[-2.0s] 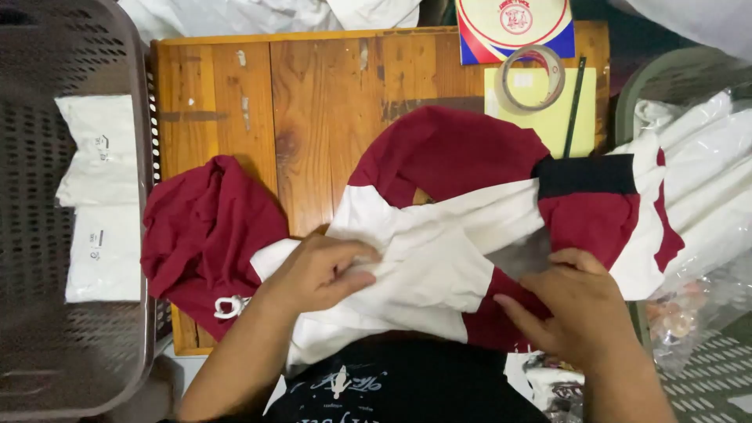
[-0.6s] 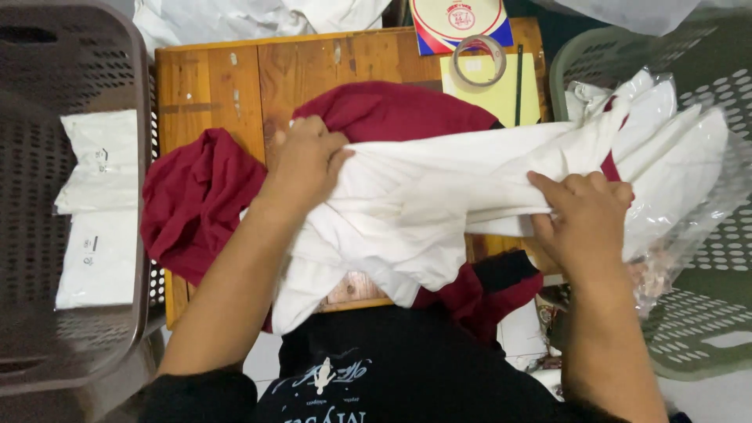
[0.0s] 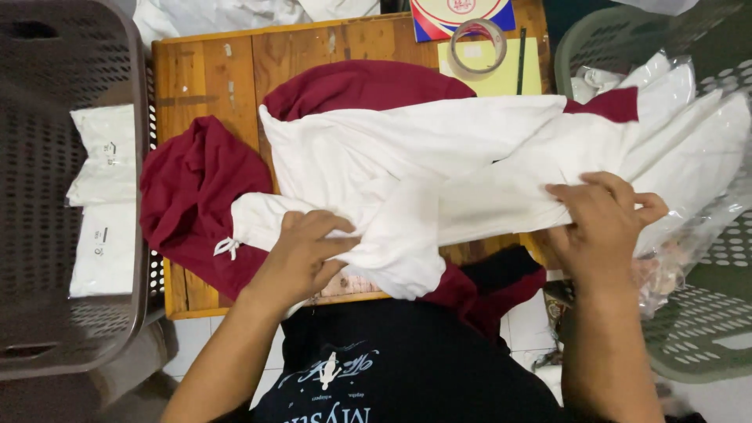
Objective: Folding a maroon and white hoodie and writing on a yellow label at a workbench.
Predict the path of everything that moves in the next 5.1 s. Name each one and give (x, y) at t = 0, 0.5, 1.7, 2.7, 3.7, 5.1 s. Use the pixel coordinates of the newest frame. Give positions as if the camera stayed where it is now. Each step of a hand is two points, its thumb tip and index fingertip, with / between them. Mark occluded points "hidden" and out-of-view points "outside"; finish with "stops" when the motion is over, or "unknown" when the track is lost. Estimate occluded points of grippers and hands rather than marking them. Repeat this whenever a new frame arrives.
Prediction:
maroon and white hoodie: (405, 176) (382, 181) (392, 170) (359, 189) (356, 179) (319, 179)
left hand: (348, 259)/(360, 247) (255, 212)/(273, 202) (305, 180)/(319, 176) (242, 180)/(245, 207) (252, 213)/(279, 191) (237, 238)/(231, 233)
right hand: (565, 218)/(551, 194) (547, 226)/(536, 192) (512, 196)/(505, 134) (494, 167)/(515, 132) (386, 186)/(380, 133) (335, 277)/(352, 242)

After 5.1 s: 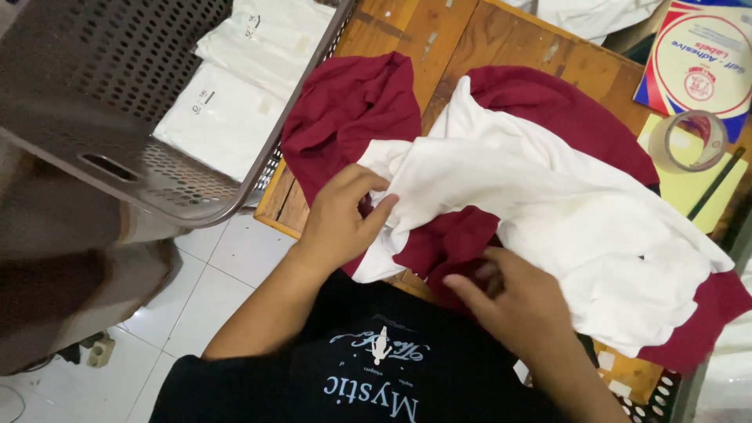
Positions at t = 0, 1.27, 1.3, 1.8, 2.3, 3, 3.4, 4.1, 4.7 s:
maroon and white hoodie: (499, 188) (508, 206) (509, 206) (507, 196) (505, 186) (501, 191) (498, 190) stops
left hand: (393, 199)/(387, 190) (399, 269)/(400, 211) (400, 268)/(400, 207) (376, 208)/(387, 205) (385, 224)/(377, 170) (373, 188)/(371, 157) (371, 200)/(363, 153) (360, 219)/(358, 156) (375, 223)/(353, 158)
right hand: (449, 282)/(474, 257) (643, 307)/(645, 303) (653, 306)/(655, 301) (610, 289)/(617, 265) (451, 300)/(482, 220) (426, 286)/(427, 238) (433, 294)/(412, 271) (426, 298)/(430, 292) (426, 285)/(412, 262)

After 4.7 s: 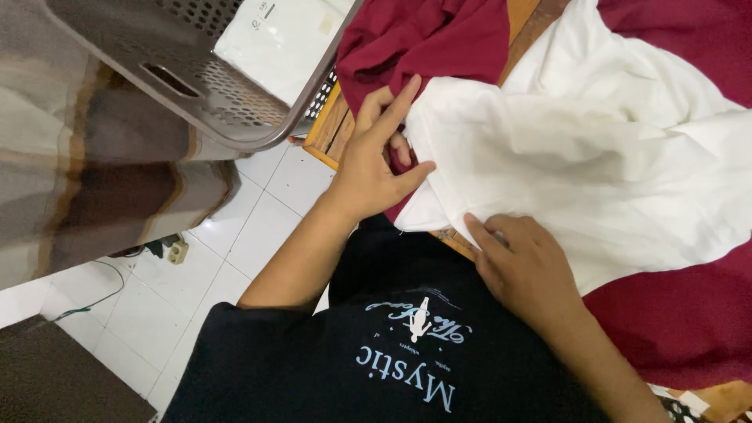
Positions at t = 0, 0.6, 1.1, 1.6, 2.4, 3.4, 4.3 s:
maroon and white hoodie: (593, 147) (579, 146) (558, 204) (573, 151) (652, 173) (607, 162) (618, 157)
left hand: (431, 168)/(417, 84) (432, 202)/(429, 130) (412, 204)/(430, 122) (496, 124)/(511, 124) (634, 87)/(621, 120) (441, 210)/(449, 215) (467, 226)/(418, 226)
right hand: (479, 247)/(468, 218) (446, 290)/(422, 255) (442, 117)/(426, 64) (632, 103)/(612, 24) outside (536, 214)/(542, 204) (539, 223)/(515, 189)

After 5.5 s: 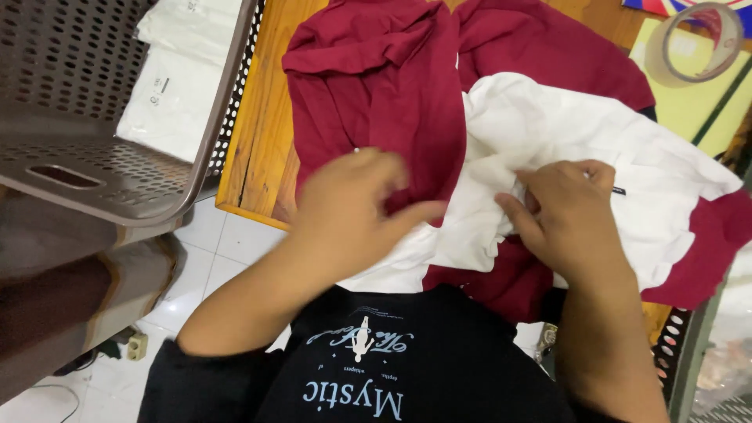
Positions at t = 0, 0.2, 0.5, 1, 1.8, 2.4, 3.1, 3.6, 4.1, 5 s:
maroon and white hoodie: (493, 159) (499, 159) (483, 161) (469, 173) (461, 173) (473, 174) (464, 164) (466, 159) (457, 168) (454, 164)
left hand: (443, 212)/(397, 192) (435, 172)/(419, 181) (262, 130)/(267, 146) (239, 169)/(233, 181) (366, 263)/(362, 167) (385, 167)/(396, 161) (387, 245)/(398, 156) (372, 238)/(368, 170) (366, 240)/(367, 147) (366, 231)/(378, 168)
right hand: (503, 200)/(516, 194) (516, 218)/(532, 221) (546, 302)/(588, 311) (524, 307)/(505, 315) (467, 261)/(500, 178) (491, 227)/(471, 196) (485, 262)/(499, 188) (476, 272)/(460, 242) (523, 251)/(555, 220) (478, 258)/(521, 153)

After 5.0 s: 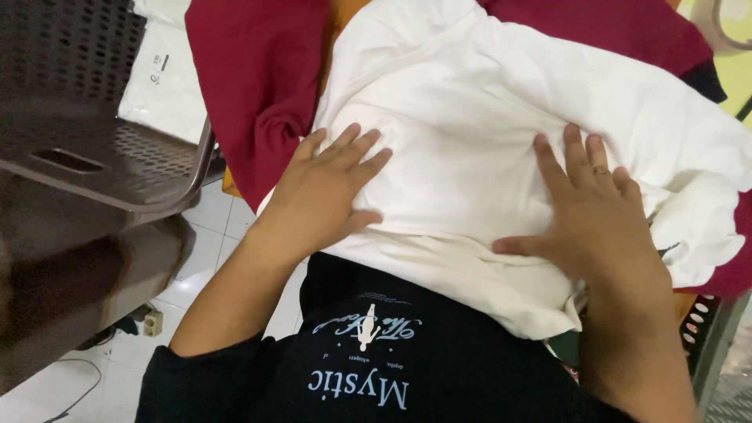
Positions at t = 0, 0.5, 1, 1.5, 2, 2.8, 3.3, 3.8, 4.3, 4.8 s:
maroon and white hoodie: (470, 147) (465, 133) (455, 130) (452, 128) (464, 149) (472, 122) stops
roll of clear tape: (737, 20) (737, 20) (737, 20) (737, 20) (737, 20) (737, 20) outside outside stops
black pencil: (745, 109) (745, 109) (745, 109) (745, 109) (745, 109) outside outside outside outside outside
yellow label sheet: (729, 65) (729, 65) (729, 65) (729, 65) (729, 65) (729, 65) (729, 65) outside outside (706, 76)
left hand: (376, 218)/(388, 151) (361, 257)/(381, 138) (324, 173)/(340, 136) (364, 269)/(367, 178) (436, 233)/(444, 149) (445, 223)/(452, 145) (446, 224)/(453, 145) (445, 224)/(452, 145) (446, 225)/(453, 147) (417, 161)/(429, 126)
right hand: (494, 247)/(543, 134) (437, 231)/(420, 174) (463, 232)/(452, 123) (440, 233)/(432, 139) (563, 134)/(561, 89) outside outside (734, 33)/outside outside (658, 110)/(659, 120)

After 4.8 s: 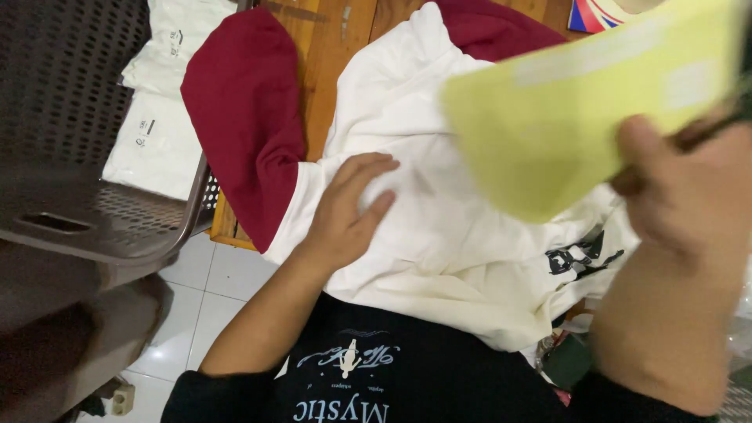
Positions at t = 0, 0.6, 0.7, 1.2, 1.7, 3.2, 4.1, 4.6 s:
black pencil: (699, 132) (604, 175) (538, 143) (454, 167) (449, 177) stops
yellow label sheet: (582, 112) (453, 208) (444, 224) (415, 225) (412, 218) stops
left hand: (391, 194)/(398, 164) (403, 217)/(415, 206) (420, 229)/(425, 214) (411, 234)/(402, 204) (406, 225)/(398, 203) (406, 224)/(401, 194) stops
right hand: (576, 138)/(580, 146) (515, 121)/(491, 133) (558, 101)/(472, 142) (425, 199)/(423, 190) (417, 197)/(415, 192) stops

